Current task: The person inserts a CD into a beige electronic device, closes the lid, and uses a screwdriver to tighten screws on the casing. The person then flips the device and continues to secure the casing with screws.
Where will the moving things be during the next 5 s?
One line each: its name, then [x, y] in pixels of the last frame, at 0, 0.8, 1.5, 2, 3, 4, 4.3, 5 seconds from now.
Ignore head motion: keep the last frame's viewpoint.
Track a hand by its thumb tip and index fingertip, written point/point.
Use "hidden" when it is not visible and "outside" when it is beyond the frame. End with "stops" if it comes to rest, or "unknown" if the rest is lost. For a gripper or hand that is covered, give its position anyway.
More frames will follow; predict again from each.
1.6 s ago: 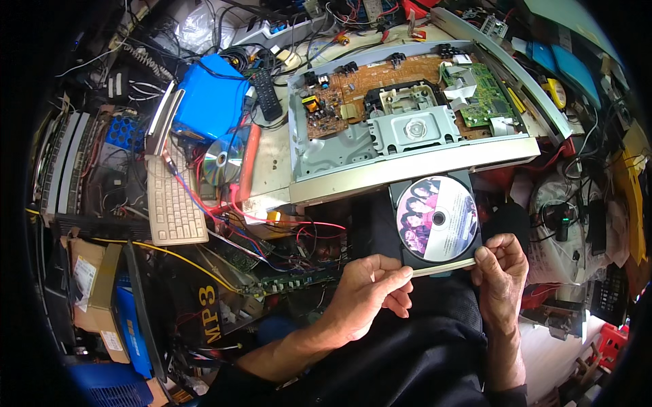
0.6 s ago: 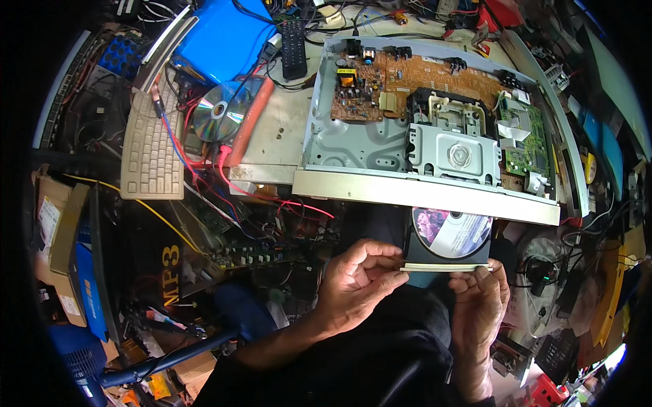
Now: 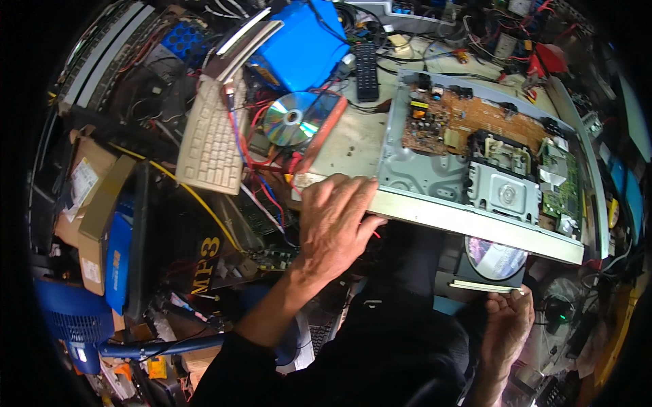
pink and white printed CD: [496, 251] [496, 251] [496, 251] [494, 255] [493, 267] [506, 169] stops
beige disc tray front strip: [487, 288] [485, 288] [482, 289] [486, 290] [481, 312] [464, 320] [459, 317] [471, 287]
left hand: [377, 222]/[374, 182] [420, 241]/[424, 189] [436, 270]/[448, 252] [450, 296]/[452, 273] [448, 316]/[445, 298] [435, 314]/[428, 289] [431, 298]/[427, 283] [429, 231]/[446, 194]
right hand: [520, 291]/[517, 284] [516, 293]/[517, 287] [516, 294]/[515, 287] [517, 297]/[516, 290] [508, 320]/[512, 313] [498, 322]/[492, 323] [499, 319]/[493, 319] [509, 321]/[516, 320]

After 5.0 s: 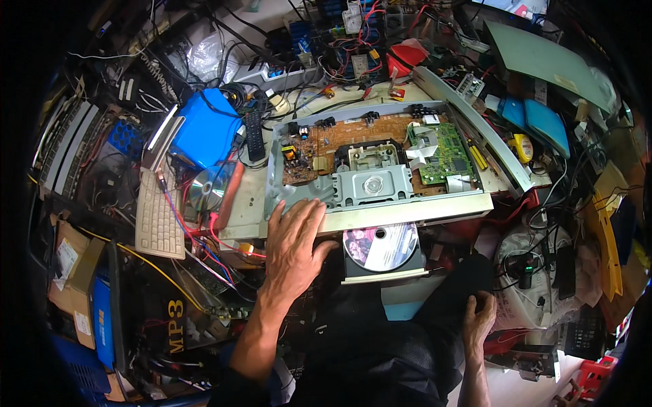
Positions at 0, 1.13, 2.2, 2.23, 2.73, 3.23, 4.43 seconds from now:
beige DVD player: [375, 170] [375, 170] [375, 170] [375, 170] [375, 170] [376, 167] [387, 203]
left hand: [329, 243]/[322, 207] [324, 245]/[306, 207] [328, 245]/[307, 204] [328, 245]/[307, 205] [259, 254]/[259, 235] [274, 251]/[281, 246] [370, 246]/[385, 234]
right hand: [472, 299]/[480, 294] [466, 293]/[484, 280] [467, 293]/[484, 278] [467, 293]/[484, 279] [484, 282]/[484, 283] [505, 212]/[486, 212] [492, 290]/[468, 281]

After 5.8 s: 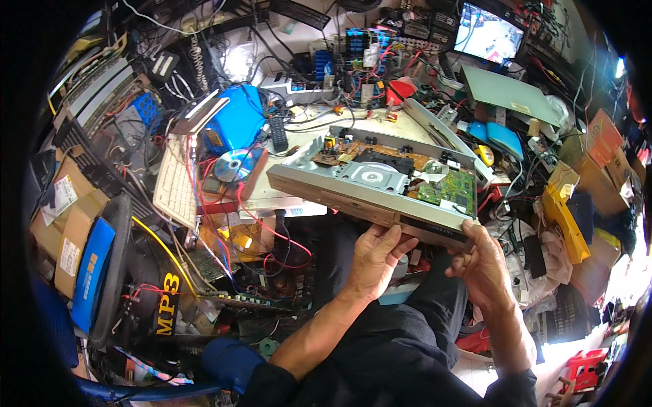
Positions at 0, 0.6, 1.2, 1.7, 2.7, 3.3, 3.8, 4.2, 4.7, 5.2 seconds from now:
beige DVD player: [379, 181] [374, 181] [379, 205] [388, 185] [367, 180] stops
beige metal top cover: hidden hidden hidden hidden [566, 305] [566, 305] [566, 305] [523, 326] [543, 290] [520, 247]
left hand: [395, 228]/[401, 217] [393, 229]/[401, 219] [371, 239]/[362, 224] [354, 208]/[367, 216] [346, 268]/[335, 252] [345, 248]/[333, 224] [330, 253]/[312, 236] [336, 262]/[321, 241] [447, 326]/[456, 301] [471, 301]/[469, 286]
right hand: [472, 221]/[455, 228] [468, 226]/[450, 235] [433, 294]/[427, 304] [382, 273]/[377, 274] [448, 280]/[467, 278] [451, 282]/[462, 274] [463, 345]/[467, 340] [473, 368]/[472, 366] [580, 294]/[575, 303] [543, 242]/[537, 246]

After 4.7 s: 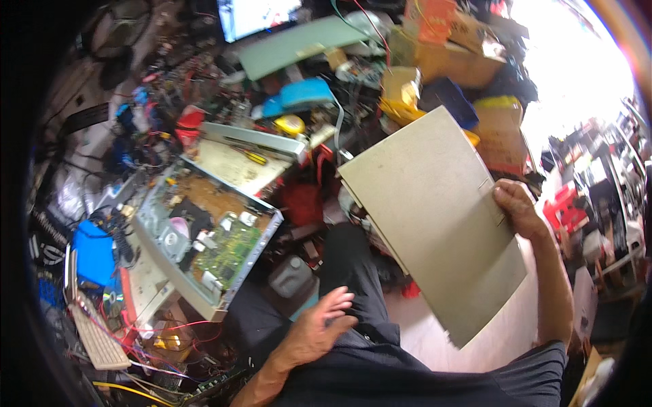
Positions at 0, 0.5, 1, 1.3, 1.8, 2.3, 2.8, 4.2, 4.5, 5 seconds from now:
beige DVD player: [201, 234] [201, 234] [201, 234] [201, 234] [201, 234] [201, 234] [201, 234] [205, 219] stops
beige metal top cover: [436, 219] [307, 243] [208, 236] [198, 235] [203, 238] [193, 218] [200, 191] [167, 225] [170, 219] [174, 219]
left hand: [348, 322]/[343, 291] [335, 300]/[326, 285] [240, 288]/[234, 272] [201, 287]/[202, 277] [190, 273]/[191, 266] [185, 270]/[188, 263] [185, 300]/[180, 292] [241, 306]/[239, 301] [241, 304]/[239, 293] [240, 306]/[239, 300]
right hand: [493, 189]/[493, 200] [397, 173]/[394, 181] [309, 156]/[293, 163] [277, 156]/[259, 172] [260, 157]/[250, 169] [251, 165]/[246, 175] [232, 132]/[226, 139] [206, 142]/[208, 148] [203, 138]/[206, 144] [205, 144]/[210, 147]

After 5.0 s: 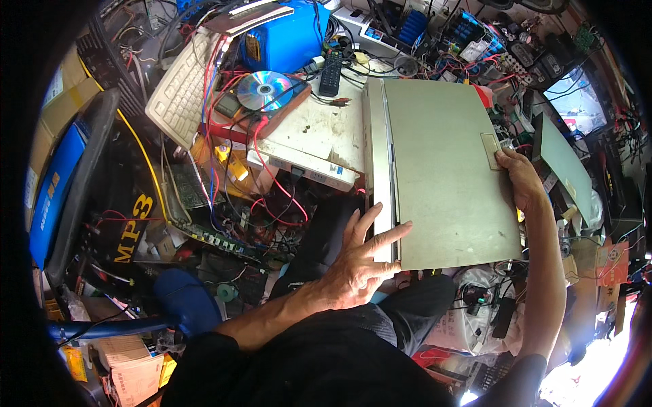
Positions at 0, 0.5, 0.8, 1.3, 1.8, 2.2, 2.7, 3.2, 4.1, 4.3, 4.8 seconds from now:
beige DVD player: [433, 178] [435, 174] [439, 172] [441, 174] [426, 180] [416, 182] [419, 186] [420, 186] [420, 184] [424, 187] [429, 188]
beige metal top cover: [454, 175] [449, 172] [450, 170] [448, 172] [432, 180] [422, 183] [427, 187] [428, 187] [428, 185] [431, 189] [436, 190]
left hand: [387, 272]/[396, 271] [388, 275]/[400, 236] [392, 284]/[399, 230] [395, 168]/[369, 133] [392, 168]/[367, 133] [380, 165]/[358, 130] [357, 186]/[344, 151] [375, 236]/[382, 236] [380, 233]/[371, 238] [376, 232]/[371, 239] [375, 230]/[373, 240]
right hand: [496, 151]/[487, 149] [495, 154]/[485, 152] [493, 152]/[487, 148] [489, 159]/[491, 150] [466, 171]/[476, 169] [450, 172]/[462, 176] [488, 210]/[484, 206] [475, 248]/[445, 239] [461, 252]/[463, 242] [463, 266]/[468, 244] [461, 267]/[475, 241]

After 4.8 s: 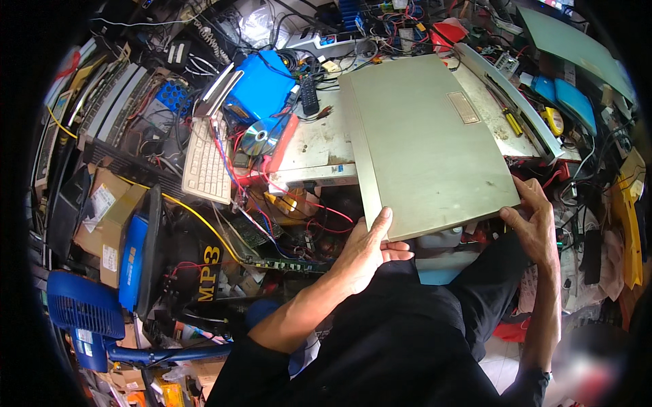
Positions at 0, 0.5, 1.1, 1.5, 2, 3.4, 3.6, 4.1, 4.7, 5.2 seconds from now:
beige DVD player: [428, 146] [425, 142] [422, 144] [423, 127] [420, 117] [423, 123] stops
beige metal top cover: [433, 143] [430, 139] [428, 141] [428, 124] [426, 114] [429, 120] stops
green and black screwdriver: hidden hidden hidden hidden hidden hidden [595, 244] [500, 294] [469, 287] [431, 291]
left hand: [384, 207]/[400, 218] [391, 209]/[400, 216] [380, 188]/[399, 192] [383, 173]/[397, 179] [341, 171]/[347, 175] [301, 111]/[304, 109] [275, 134]/[278, 136] [385, 236]/[394, 233] [378, 225]/[388, 226] [380, 223]/[388, 223]
right hand: [498, 214]/[508, 177] [506, 200]/[506, 180] [514, 179]/[487, 195] [510, 177]/[487, 187] [520, 171]/[496, 174] [572, 244]/[577, 238] [593, 262]/[605, 253] [527, 313]/[524, 289] [492, 319]/[500, 293] [444, 326]/[451, 307]

